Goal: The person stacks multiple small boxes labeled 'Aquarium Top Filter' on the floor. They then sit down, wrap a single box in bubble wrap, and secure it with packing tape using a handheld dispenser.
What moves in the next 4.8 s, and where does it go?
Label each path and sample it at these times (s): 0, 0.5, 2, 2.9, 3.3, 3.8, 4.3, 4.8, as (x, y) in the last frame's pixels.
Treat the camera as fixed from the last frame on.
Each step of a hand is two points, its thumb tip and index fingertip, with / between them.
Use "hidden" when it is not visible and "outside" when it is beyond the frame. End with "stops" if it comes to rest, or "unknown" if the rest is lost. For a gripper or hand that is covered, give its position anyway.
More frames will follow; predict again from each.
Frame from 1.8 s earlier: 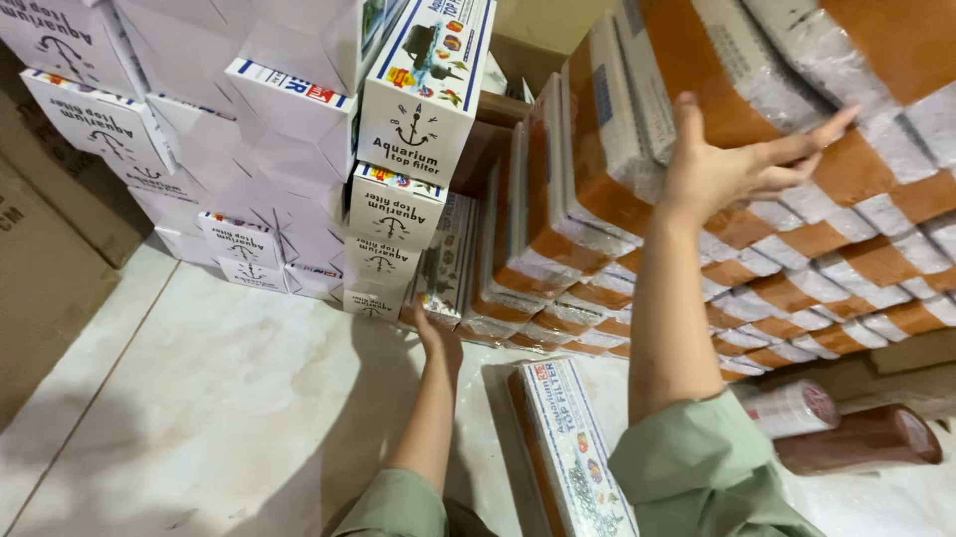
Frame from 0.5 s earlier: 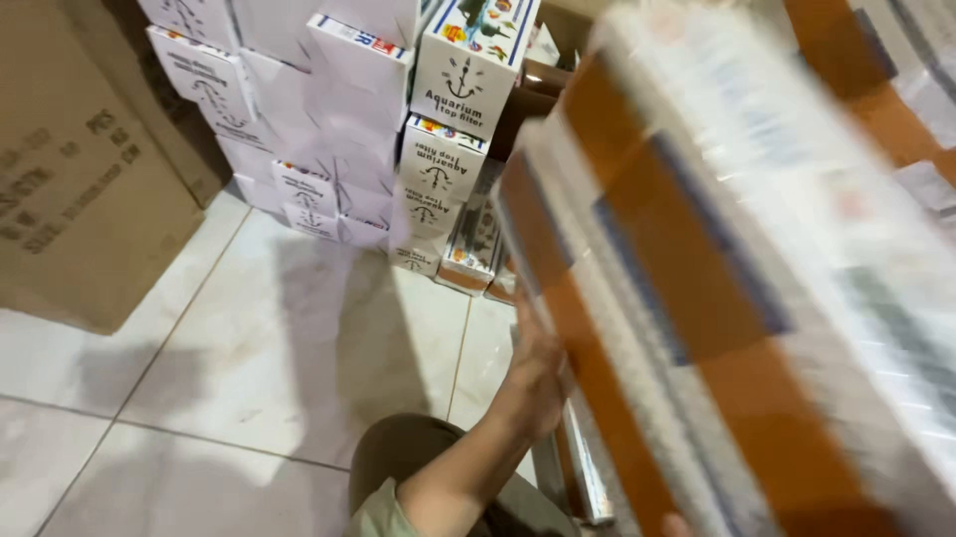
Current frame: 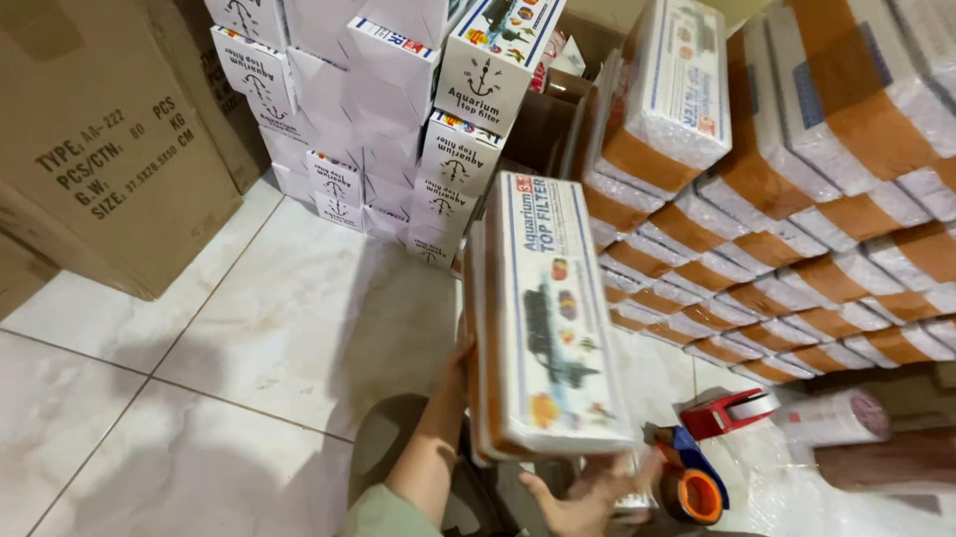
stack of wrapped aquarium filter boxes: (545, 316) (504, 283) (529, 187) (548, 158) (574, 152) stops
left hand: (476, 339)/(471, 315) (455, 307)/(470, 304) (440, 275)/(452, 287) (512, 228)/(511, 236) (514, 220)/(522, 230) (822, 79)/(817, 29) outside outside
right hand: (530, 471)/(649, 448) (508, 407)/(560, 354) (506, 288)/(544, 247) (614, 398)/(647, 365) (665, 480)/(684, 442) outside outside outside

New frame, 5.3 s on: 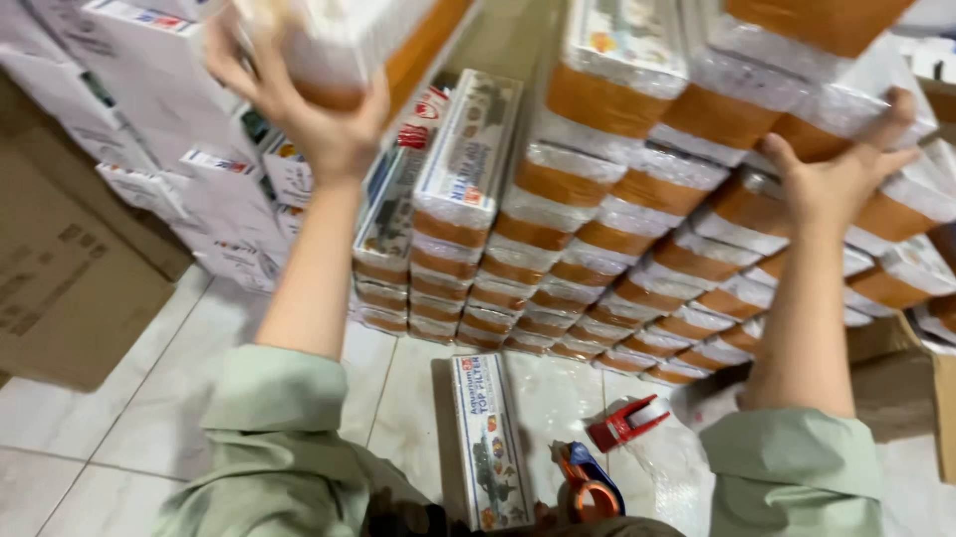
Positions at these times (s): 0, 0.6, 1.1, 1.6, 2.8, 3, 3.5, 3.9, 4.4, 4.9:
bubble-wrapped aquarium filter box: (358, 42) (380, 155) (390, 232) stops
bubble-wrapped aquarium filter box: (617, 60) (617, 60) (617, 60) (580, 16) (431, 129) stops
bubble-wrapped aquarium filter box: (807, 27) (807, 27) (807, 27) (807, 27) (807, 27) (807, 27) outside (491, 38) (491, 98) (491, 98)
bubble-wrapped aquarium filter box: (735, 101) (735, 101) (735, 101) (735, 101) (735, 101) (735, 101) (735, 101) (735, 101) (735, 101) (716, 13)
bubble-wrapped aquarium filter box: (851, 112) (851, 112) (851, 112) (851, 112) (851, 112) (851, 112) (851, 112) (851, 112) (851, 112) (841, 61)
left hand: (375, 61)/(297, 17) (398, 232)/(366, 208) (448, 193)/(415, 171) (614, 99)/(550, 17) (631, 194)/(589, 129) (711, 171)/(671, 90) (840, 6)/outside (521, 115)/(432, 74) (614, 165)/(586, 135) (747, 78)/(694, 16)
right hand: (762, 135)/(900, 93) (768, 140)/(881, 103) (781, 141)/(880, 101) (787, 139)/(884, 101) (778, 146)/(880, 108) (776, 140)/(880, 100) (782, 138)/(877, 104) (777, 134)/(874, 105) (754, 144)/(871, 110) (768, 150)/(873, 113)

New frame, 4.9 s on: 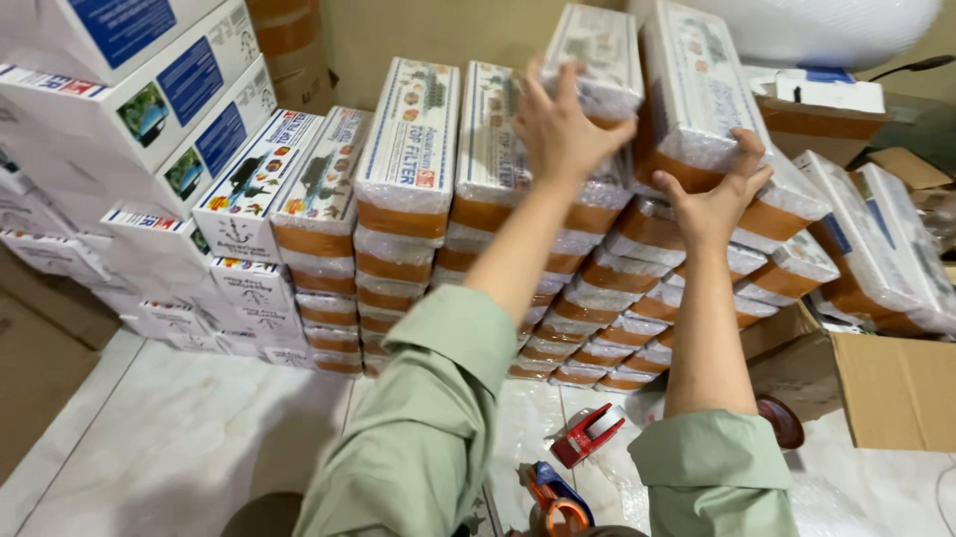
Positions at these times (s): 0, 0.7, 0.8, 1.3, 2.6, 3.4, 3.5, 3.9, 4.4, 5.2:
bubble-wrapped aquarium filter box: (595, 63) (265, 83) (292, 117) (320, 123) (323, 180) hidden hidden hidden hidden hidden
bubble-wrapped aquarium filter box: (699, 97) (697, 101) (695, 96) (607, 83) (334, 63) (334, 63) (334, 63) hidden hidden hidden
bubble-wrapped aquarium filter box: hidden hidden hidden (683, 200) (675, 168) (686, 140) (683, 144) (700, 151) stops
bubble-wrapped aquarium filter box: (783, 201) (783, 201) (783, 201) (783, 201) (783, 201) (783, 201) (783, 201) (740, 151) (741, 152) (717, 151)
left hand: (631, 113)/(580, 65) (290, 155)/(209, 136) (328, 184)/(270, 162) (354, 199)/(311, 172) (288, 149)/(252, 135) (720, 199)/(704, 180) (708, 201)/(687, 182) (693, 202)/(673, 185) (737, 178)/(722, 162) (786, 192)/(768, 167)
right hand: (658, 172)/(731, 137) (647, 159)/(730, 140) (649, 152)/(732, 136) (570, 127)/(657, 102) (638, 223)/(718, 206) (648, 240)/(706, 202) (753, 226)/(786, 214) (742, 179)/(753, 161) (764, 185)/(804, 156) (772, 248)/(748, 249)

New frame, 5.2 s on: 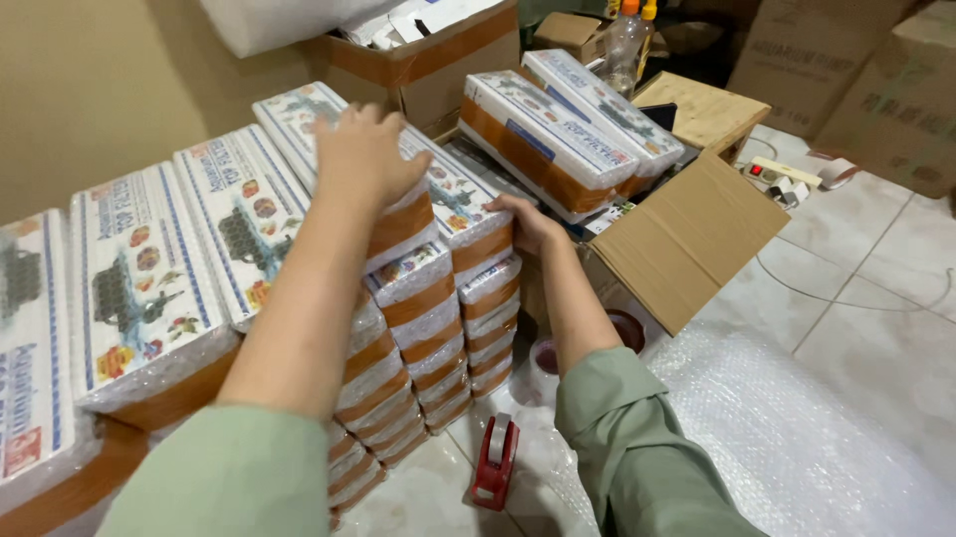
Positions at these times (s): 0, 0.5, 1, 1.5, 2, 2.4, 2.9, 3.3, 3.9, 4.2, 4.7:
bubble-wrapped aquarium filter box: (545, 139) (545, 139) (532, 133) (535, 103) (433, 120) (445, 121) (436, 137) stops
bubble-wrapped aquarium filter box: (605, 110) (605, 110) (605, 110) (605, 110) (605, 110) (605, 110) (605, 110) (591, 111) (592, 112) (616, 108) (472, 20)
left hand: (432, 158)/(405, 135) (446, 192)/(429, 169) (443, 199)/(411, 152) (447, 170)/(411, 145) (435, 162)/(387, 143) (433, 228)/(401, 161) (444, 191)/(400, 169) (481, 177)/(461, 128) (481, 183)/(459, 132) (481, 180)/(462, 129) (383, 87)/(358, 61)
right hand: (486, 199)/(479, 201) (511, 199)/(496, 178) (556, 175)/(600, 145) (540, 133)/(600, 94) (449, 190)/(502, 140) (459, 196)/(506, 126) (517, 166)/(527, 114) (628, 116)/(672, 95) (598, 138)/(641, 118) (629, 82)/(676, 47) (515, 61)/(577, 21)

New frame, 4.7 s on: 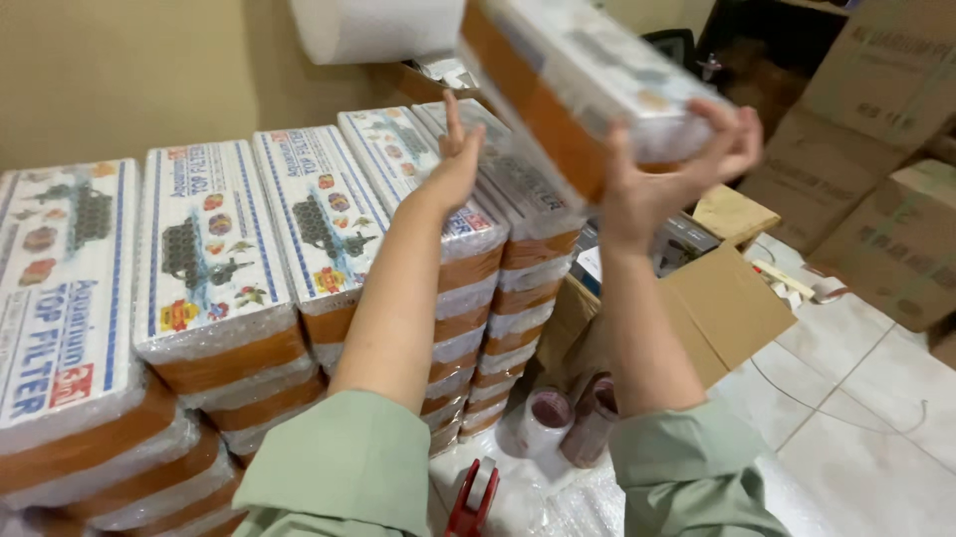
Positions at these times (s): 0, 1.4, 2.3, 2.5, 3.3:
bubble-wrapped aquarium filter box: (590, 87) (420, 104) (398, 113) (398, 113) hidden
left hand: (475, 123)/(453, 97) (511, 143)/(461, 83) (526, 199)/(502, 177) (558, 436)/(565, 373) outside
right hand: (619, 127)/(682, 107) (542, 126)/(561, 70) (548, 163)/(542, 155) (541, 184)/(539, 174) outside

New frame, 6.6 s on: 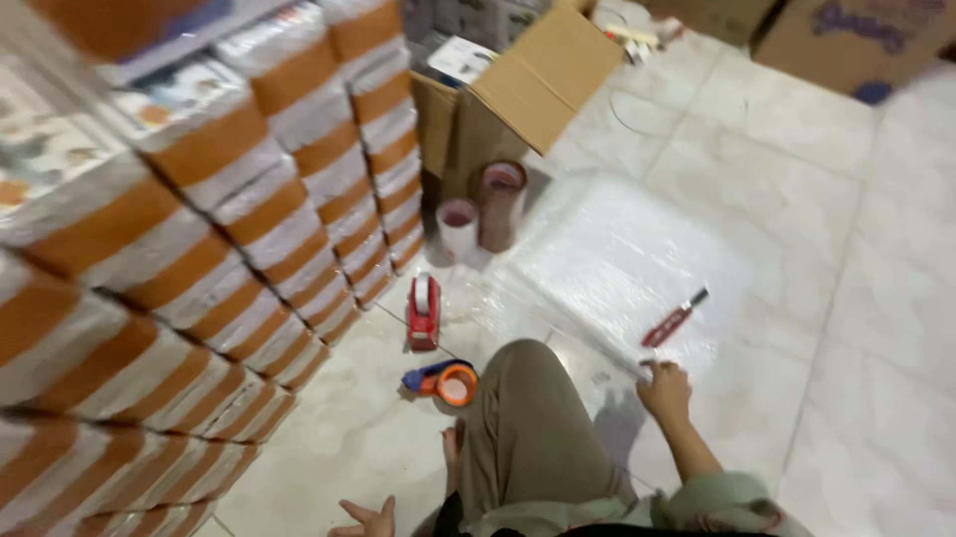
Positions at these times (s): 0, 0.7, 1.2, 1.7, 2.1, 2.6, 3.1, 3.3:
red utility knife: (672, 319) (682, 314) (722, 334) (744, 349) (738, 323) (665, 308) stops
bubble wrap sheet: (612, 283) (612, 283) (613, 336) (612, 331) (647, 269) (585, 309) outside outside
left hand: (392, 491)/(332, 505) (638, 376)/(644, 359) (584, 423)/(588, 416) (599, 426)/(593, 412) (605, 378)/(604, 383) (587, 436)/(621, 434) (341, 531)/(315, 505) outside
right hand: (644, 383)/(642, 363) (650, 339)/(684, 332) (694, 354)/(715, 348) (712, 366)/(738, 363) (705, 338)/(732, 335) (677, 330)/(648, 331) outside outside

